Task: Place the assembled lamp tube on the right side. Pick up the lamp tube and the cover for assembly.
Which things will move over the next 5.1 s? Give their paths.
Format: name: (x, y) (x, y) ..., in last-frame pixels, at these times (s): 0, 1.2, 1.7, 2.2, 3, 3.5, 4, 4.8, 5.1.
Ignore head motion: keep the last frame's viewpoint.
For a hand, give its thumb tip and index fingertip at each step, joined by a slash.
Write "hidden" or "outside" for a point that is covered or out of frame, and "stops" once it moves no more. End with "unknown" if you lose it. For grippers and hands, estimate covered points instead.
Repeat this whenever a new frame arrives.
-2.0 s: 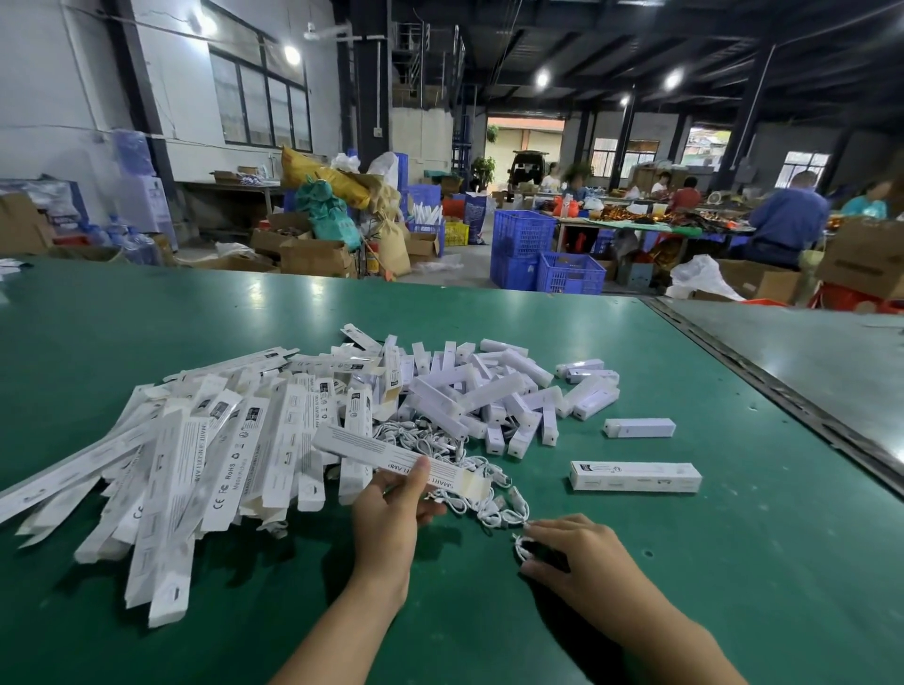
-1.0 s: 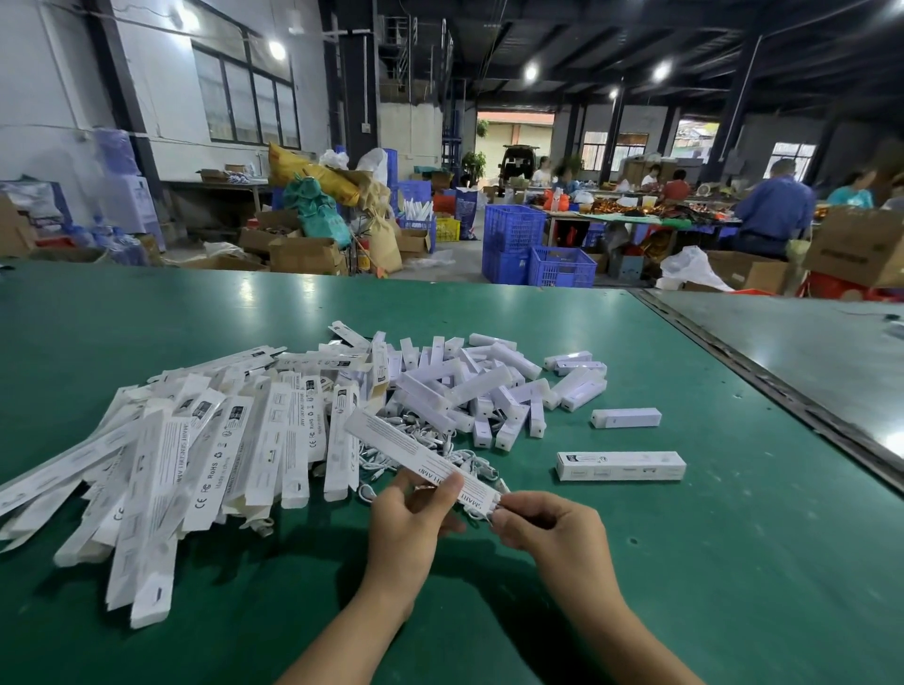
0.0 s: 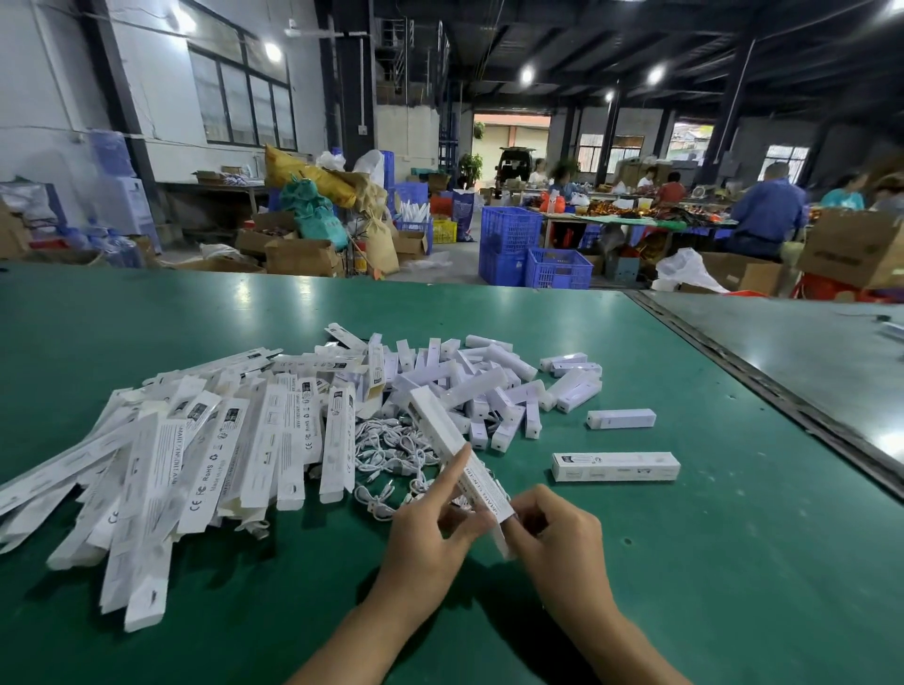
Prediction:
long white product box: (460, 455) (461, 468) (464, 469) (467, 471) (474, 475) (522, 456) (633, 490) (625, 483) (625, 483)
left hand: (499, 513)/(466, 438) (475, 496)/(475, 455) (472, 502)/(484, 470) (465, 496)/(483, 467) (490, 509)/(494, 484) (488, 506)/(491, 463) (372, 478)/(370, 456) (306, 512)/(312, 461) (309, 512)/(316, 453)
right hand: (498, 521)/(508, 526) (483, 541)/(474, 519) (479, 525)/(468, 505) (491, 518)/(485, 508) (482, 518)/(502, 491) (502, 494)/(482, 508) (577, 486)/(565, 489) (562, 496)/(552, 491) (559, 493)/(550, 492)

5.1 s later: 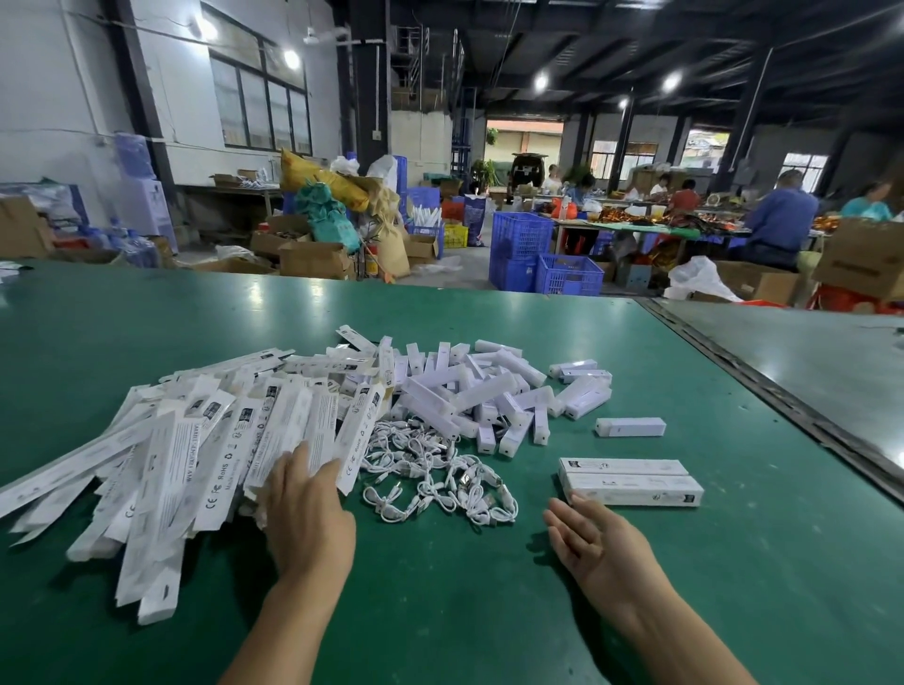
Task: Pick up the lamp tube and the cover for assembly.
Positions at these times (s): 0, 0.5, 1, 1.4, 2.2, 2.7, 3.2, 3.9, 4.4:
long white product box: (284, 435) (441, 418) (522, 440) (468, 471) (457, 476) (496, 454) (479, 454) (481, 462) (468, 458)
left hand: (318, 511)/(326, 453) (418, 476)/(409, 431) (505, 520)/(499, 479) (497, 517)/(487, 495) (454, 475)/(432, 443) (529, 550)/(510, 470) (507, 526)/(490, 475) (490, 510)/(488, 473) (487, 498)/(479, 473)
right hand: (566, 500)/(558, 499) (536, 504)/(524, 494) (516, 499)/(503, 473) (497, 532)/(489, 501) (482, 532)/(485, 503) (522, 495)/(501, 492) (509, 525)/(514, 508) (495, 533)/(509, 509) (504, 524)/(500, 516)

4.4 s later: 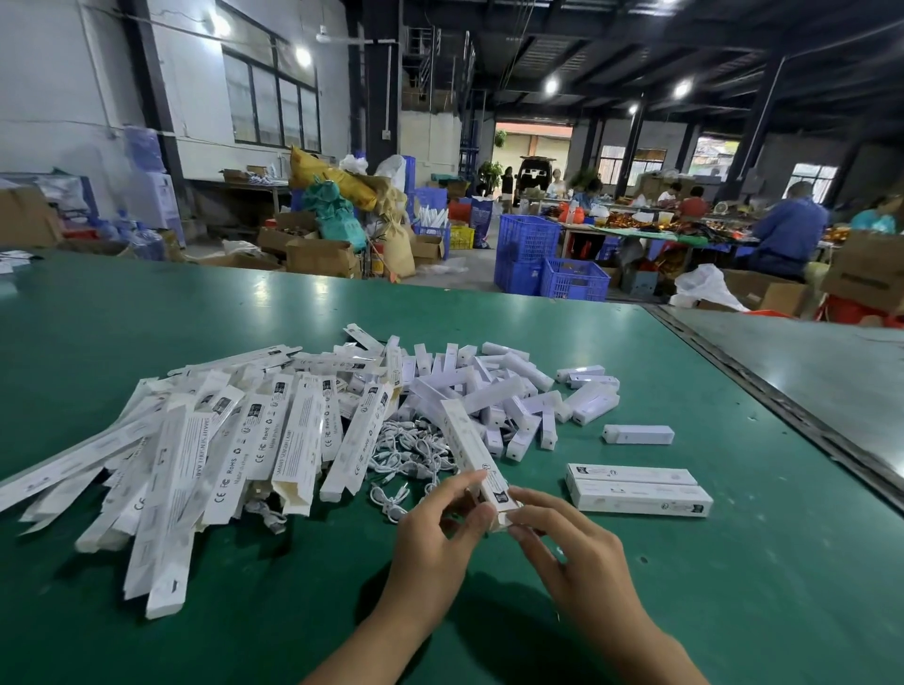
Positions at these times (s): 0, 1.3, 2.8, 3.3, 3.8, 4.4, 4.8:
long white product box: (477, 460) (518, 539) (425, 450) (400, 448) (397, 450) (424, 462) (428, 465)
white lamp tube: hidden hidden (534, 404) (518, 424) (512, 484) (505, 498) hidden
left hand: (496, 502)/(488, 476) (474, 502)/(488, 497) (412, 449)/(424, 461) (390, 443)/(400, 454) (389, 445)/(403, 452) (418, 458)/(421, 467) (423, 461)/(430, 466)
right hand: (513, 528)/(509, 520) (530, 529)/(528, 506) (514, 424)/(507, 424) (541, 458)/(553, 428) (540, 523)/(529, 489) (494, 525)/(521, 486) (483, 535)/(495, 467)

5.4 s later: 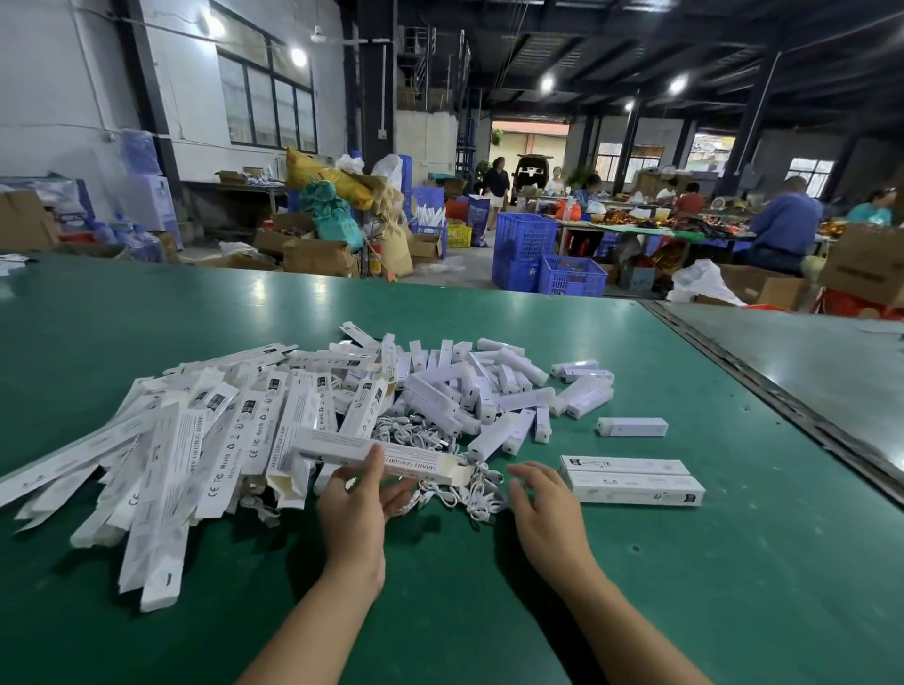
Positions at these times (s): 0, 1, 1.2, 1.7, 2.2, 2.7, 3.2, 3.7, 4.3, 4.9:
long white product box: (376, 456) (384, 459) (384, 459) (383, 456) (386, 458) (394, 462) (427, 465) (426, 464) (434, 466) (438, 468)
coiled white cable: hidden (523, 459) (505, 486) (490, 558) (488, 565) (495, 535) (508, 506) (500, 508) (512, 508) (508, 509)
left hand: (378, 448)/(377, 459) (382, 452)/(385, 462) (384, 451)/(385, 459) (385, 450)/(388, 461) (384, 451)/(389, 458) (392, 452)/(395, 458) (434, 466)/(431, 465) (430, 465)/(432, 464) (439, 466)/(443, 469) (444, 469)/(452, 472)
right hand: (513, 482)/(507, 471) (538, 462)/(540, 478) (531, 479)/(532, 488) (495, 541)/(507, 553) (472, 598)/(469, 548) (496, 556)/(492, 515) (498, 532)/(513, 499) (499, 523)/(499, 514) (498, 522)/(509, 507) (496, 524)/(503, 514)

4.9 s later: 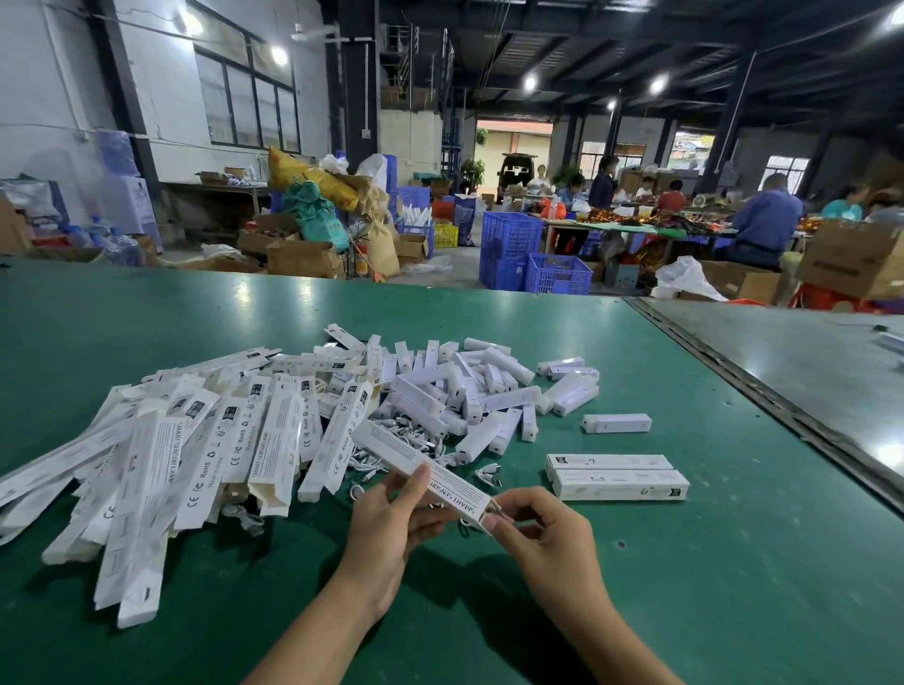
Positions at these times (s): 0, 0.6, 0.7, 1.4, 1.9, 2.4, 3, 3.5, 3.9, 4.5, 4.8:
long white product box: (424, 470) (422, 473) (425, 475) (451, 471) (441, 471) (453, 479) (450, 475) (464, 478) (464, 459) (575, 467) (629, 504)
left hand: (429, 470)/(438, 474) (425, 474)/(438, 484) (432, 479)/(446, 490) (510, 540)/(466, 442) (468, 506)/(464, 456) (461, 496)/(479, 470) (467, 501)/(480, 474) (491, 515)/(488, 471) (481, 502)/(492, 474) (463, 495)/(455, 455) (379, 472)/(358, 452)
right hand: (483, 525)/(489, 514) (482, 530)/(482, 521) (483, 531)/(477, 511) (494, 527)/(500, 521) (485, 550)/(472, 508) (481, 517)/(490, 492) (490, 514)/(486, 511) (487, 511)/(493, 502) (480, 513)/(498, 487) (525, 486)/(510, 493) (574, 494)/(551, 505)

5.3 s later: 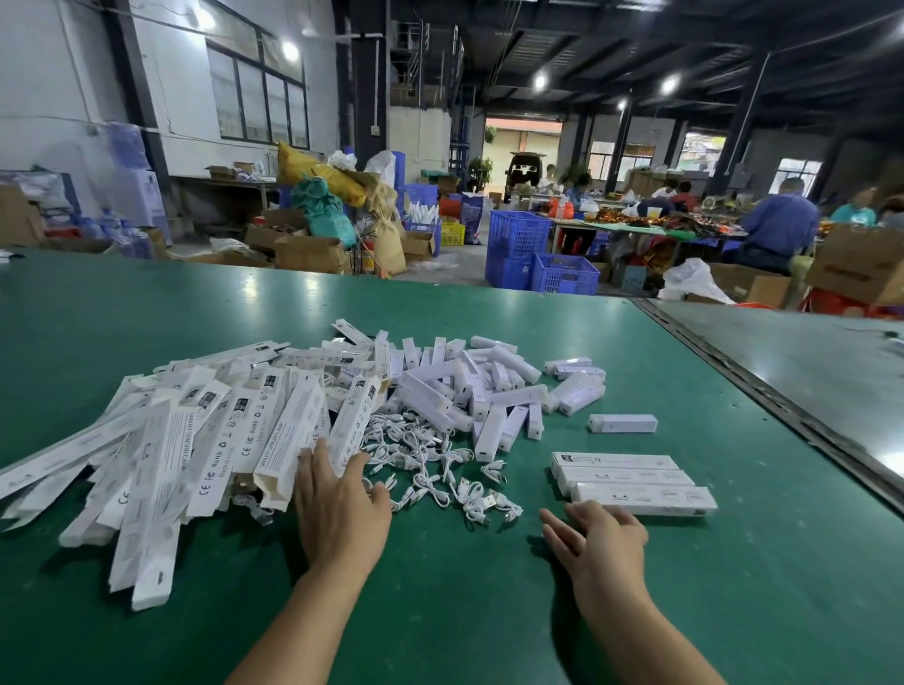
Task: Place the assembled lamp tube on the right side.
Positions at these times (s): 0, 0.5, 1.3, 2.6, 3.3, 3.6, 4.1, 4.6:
long white product box: (350, 425) (351, 427) (519, 430) (449, 443) (438, 439) (445, 438) (453, 440) (454, 429)
left hand: (376, 476)/(361, 444) (345, 482)/(343, 456) (462, 484)/(470, 464) (489, 504)/(403, 418) (482, 503)/(466, 440) (468, 499)/(472, 453) (475, 494)/(487, 458) (481, 495)/(490, 456)
right hand: (573, 513)/(598, 499) (566, 501)/(599, 481) (503, 491)/(495, 459) (502, 498)/(504, 497) (501, 519)/(493, 515) (503, 542)/(472, 506) (490, 512)/(503, 481) (497, 508)/(496, 502)

